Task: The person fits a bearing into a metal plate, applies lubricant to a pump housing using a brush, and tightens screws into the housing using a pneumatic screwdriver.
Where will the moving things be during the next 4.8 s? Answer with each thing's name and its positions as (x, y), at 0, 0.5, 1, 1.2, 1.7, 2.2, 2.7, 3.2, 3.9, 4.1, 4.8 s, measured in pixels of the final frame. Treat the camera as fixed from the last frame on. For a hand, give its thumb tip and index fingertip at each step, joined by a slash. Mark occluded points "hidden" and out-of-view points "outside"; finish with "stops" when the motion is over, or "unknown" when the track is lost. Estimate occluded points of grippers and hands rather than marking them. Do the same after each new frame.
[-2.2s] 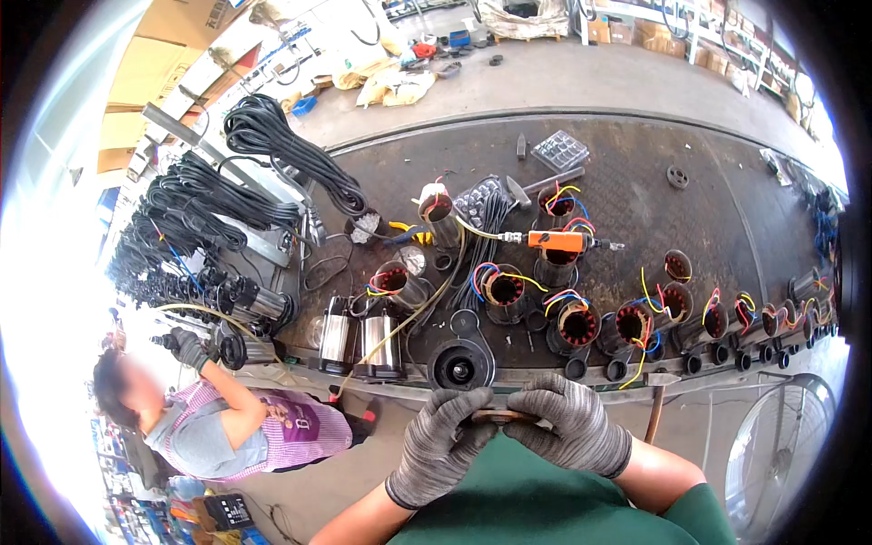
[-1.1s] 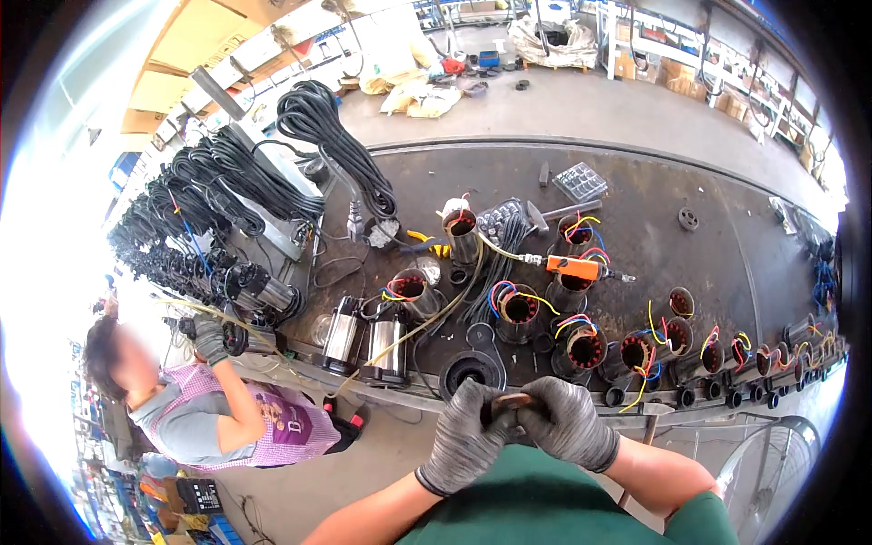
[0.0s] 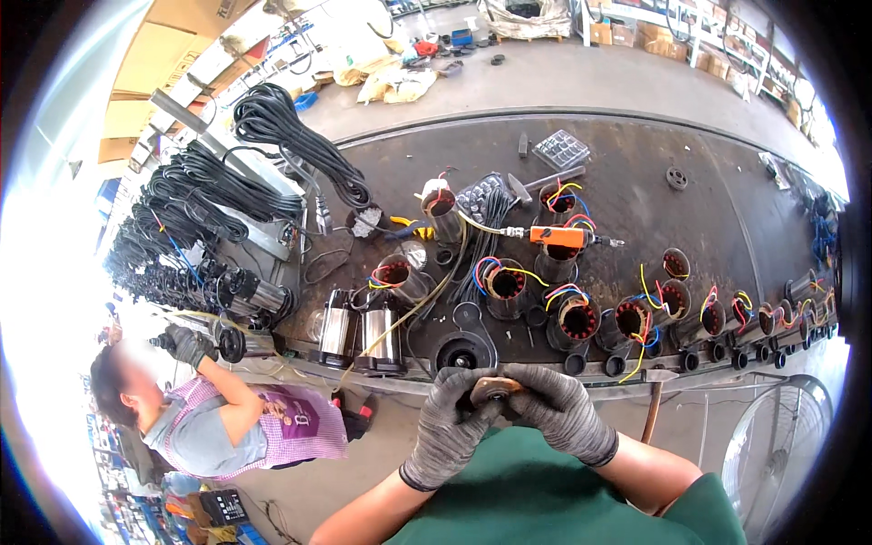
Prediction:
triangular metal bearing plate: (495, 390) (427, 387) (415, 403) (387, 409) (333, 416) (329, 426) (348, 434) (346, 427) (352, 423) (372, 410) (365, 411)
wooden-handled hammer: (655, 399) (647, 379) (654, 393) (626, 396) (443, 397) (348, 439) (373, 434) (369, 446) (385, 445) (447, 444) (632, 432)
left hand: (497, 407)/(486, 370) (420, 388)/(432, 372) (395, 395)/(421, 379) (359, 389)/(392, 383) (311, 396)/(328, 390) (304, 404)/(331, 392) (321, 407)/(352, 398) (320, 405)/(353, 397) (334, 398)/(361, 399) (354, 390)/(379, 389) (366, 401)/(371, 400)
right hand: (514, 402)/(506, 374) (621, 388)/(629, 371) (653, 400)/(655, 391) (648, 414)/(651, 401) (448, 419)/(446, 407) (356, 454)/(356, 432) (374, 452)/(385, 436) (369, 462)/(378, 444) (377, 458)/(390, 445) (436, 458)/(455, 442) (641, 398)/(641, 404)

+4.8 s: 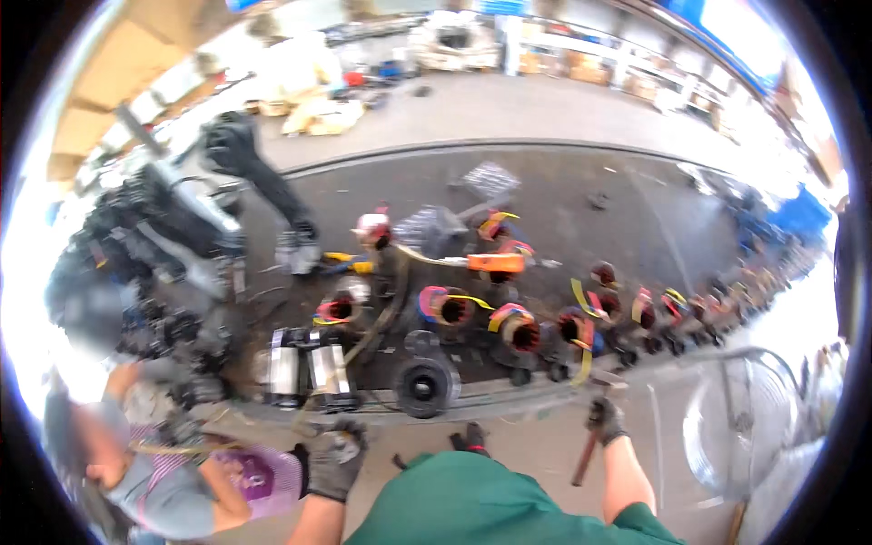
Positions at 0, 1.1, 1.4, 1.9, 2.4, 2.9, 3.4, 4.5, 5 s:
triangular metal bearing plate: (341, 443) (358, 458) (329, 466) (313, 459) (316, 464) (313, 480) (313, 476) hidden (355, 492)
left hand: (340, 433)/(344, 431) (348, 450)/(353, 437) (305, 454)/(327, 439) (301, 451)/(310, 428) (327, 484)/(296, 446) (326, 503)/(294, 461) (346, 502)/(300, 456) (329, 470)/(339, 462) (340, 484)/(347, 482)
right hand: (599, 397)/(600, 403) (632, 378)/(633, 383) (573, 381)/(567, 374) (324, 483)/(308, 453) (326, 472)/(327, 443) (323, 485)/(319, 467) (329, 482)/(316, 467) (483, 420)/(479, 417) (446, 390)/(441, 381)

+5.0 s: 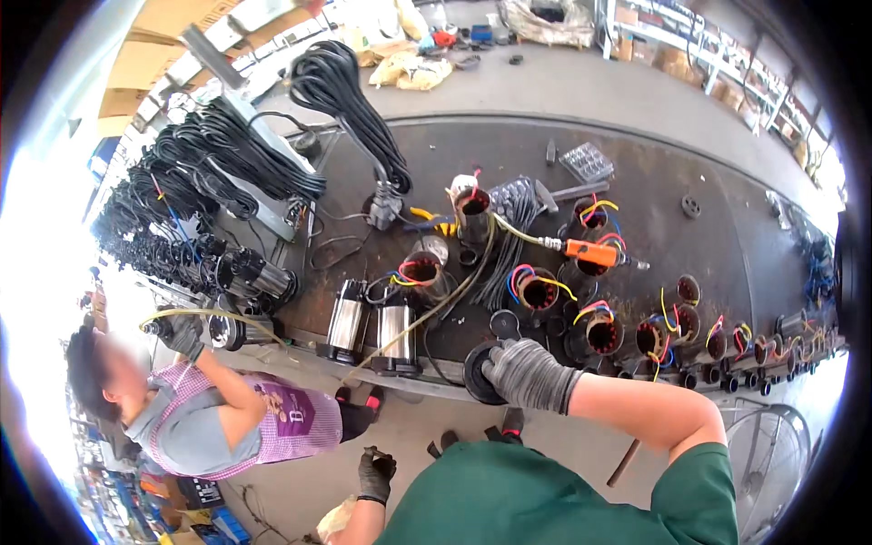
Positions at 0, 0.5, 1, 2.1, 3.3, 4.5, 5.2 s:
triangular metal bearing plate: (380, 461) (385, 481) (375, 485) (377, 487) (383, 496) (454, 338) (488, 321)
wooden-handled hammer: (629, 454) (629, 454) (629, 454) (629, 454) (629, 454) (642, 424) (643, 421)
left hand: (367, 450)/(374, 449) (374, 463)/(379, 474) (369, 473)/(371, 486) (377, 479)/(377, 488) (376, 483)/(378, 488) (446, 337)/(446, 327) (450, 355)/(445, 351)
right hand: (503, 378)/(500, 367) (503, 373)/(502, 366) (494, 377)/(500, 364) (503, 371)/(507, 368) (502, 370)/(512, 364) (616, 436)/(615, 428) (613, 424)/(611, 416)

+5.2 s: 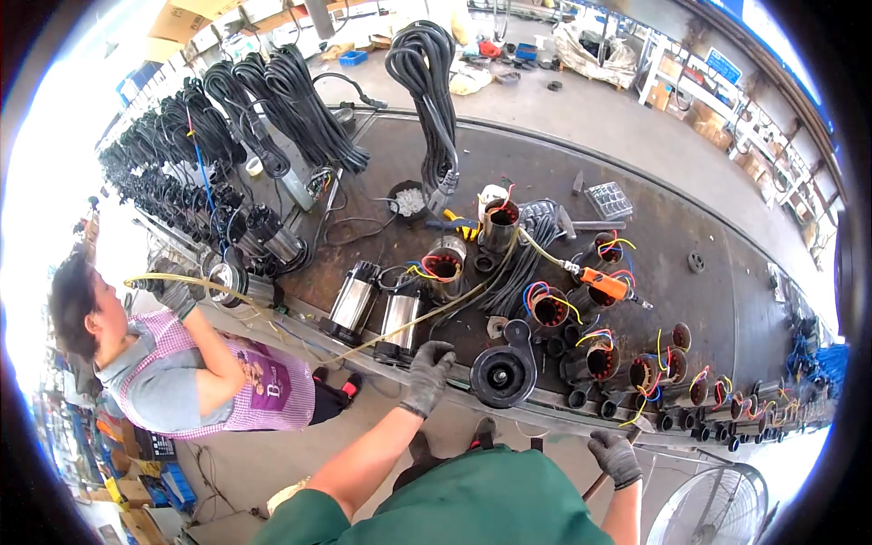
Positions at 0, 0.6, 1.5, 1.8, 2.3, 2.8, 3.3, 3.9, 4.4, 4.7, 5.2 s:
small black spring seal: (501, 376) (498, 375) (490, 374) (475, 388) (462, 392) (424, 409) (424, 410) (427, 408) (436, 396) (437, 392) (452, 407)
left hand: (454, 353)/(449, 348) (499, 364)/(497, 365) (505, 384)/(497, 365) (482, 398)/(480, 379) (444, 415)/(444, 382) (421, 397)/(422, 352) (415, 389)/(418, 342) (422, 381)/(425, 344) (420, 377)/(424, 346) (419, 360)/(420, 349) (418, 384)/(421, 365)
right hand: (592, 449)/(591, 442) (546, 398)/(550, 379) (525, 371)/(535, 345) (494, 385)/(487, 380) (482, 390)/(468, 386) (408, 428)/(413, 426) (406, 428)/(413, 422) (407, 419)/(411, 416) (418, 409)/(428, 407) (425, 399)/(432, 397) (464, 410)/(453, 413)

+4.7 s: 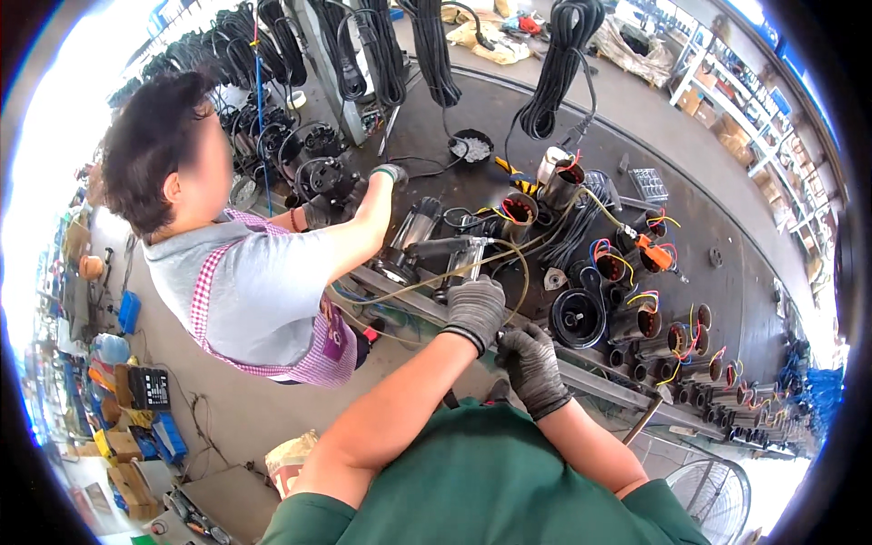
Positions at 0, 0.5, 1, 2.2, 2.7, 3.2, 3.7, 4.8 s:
small black spring seal: (501, 335) (548, 340) (569, 367) (574, 308) (558, 317) hidden hidden hidden
left hand: (487, 300)/(487, 291) (500, 319)/(505, 300) (564, 380)/(583, 344) (575, 325)/(582, 303) (547, 322)/(561, 302) (552, 325)/(556, 318) (550, 321)/(552, 314) (564, 324)/(562, 321)
right hand: (505, 336)/(510, 335) (564, 340)/(555, 342) (582, 359)/(555, 344) (608, 347)/(602, 336) (573, 339)/(590, 309) (561, 336)/(568, 310) (559, 338)/(564, 309) (577, 341)/(582, 316)

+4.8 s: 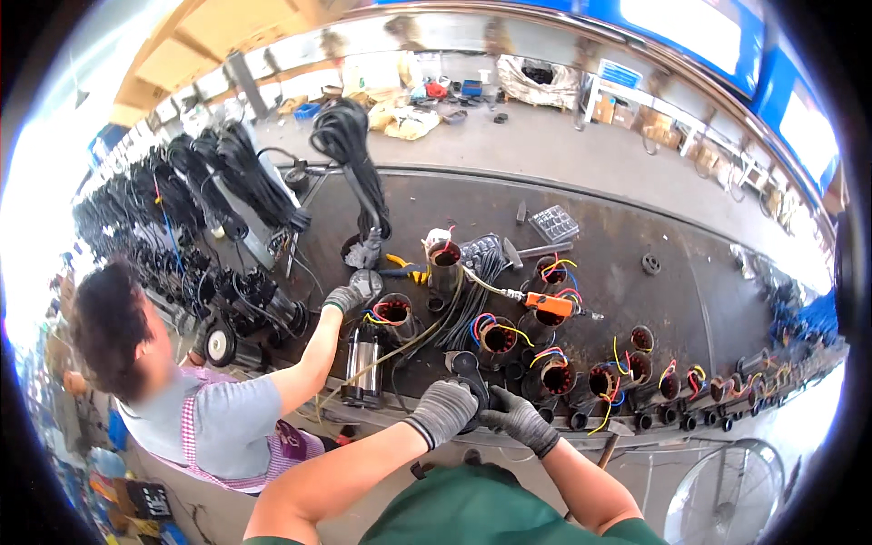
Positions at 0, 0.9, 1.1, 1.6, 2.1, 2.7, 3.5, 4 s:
clear plastic tray of seals: (481, 252) (481, 252) (481, 252) (481, 252) (469, 254) (478, 219) (501, 208) (434, 413)
left hand: (460, 406)/(460, 402) (478, 398)/(471, 384) (478, 402)/(473, 385) (477, 408)/(475, 389) (476, 404)/(476, 388) (476, 405)/(476, 387) (472, 392)/(470, 372) (426, 384)/(420, 370)
right hand: (480, 417)/(489, 388) (515, 245)/(517, 241) (508, 239)/(510, 237) (496, 236)/(503, 233) (498, 241)/(504, 240) (489, 227)/(488, 224) (549, 220)/(520, 218) (521, 420)/(490, 378)

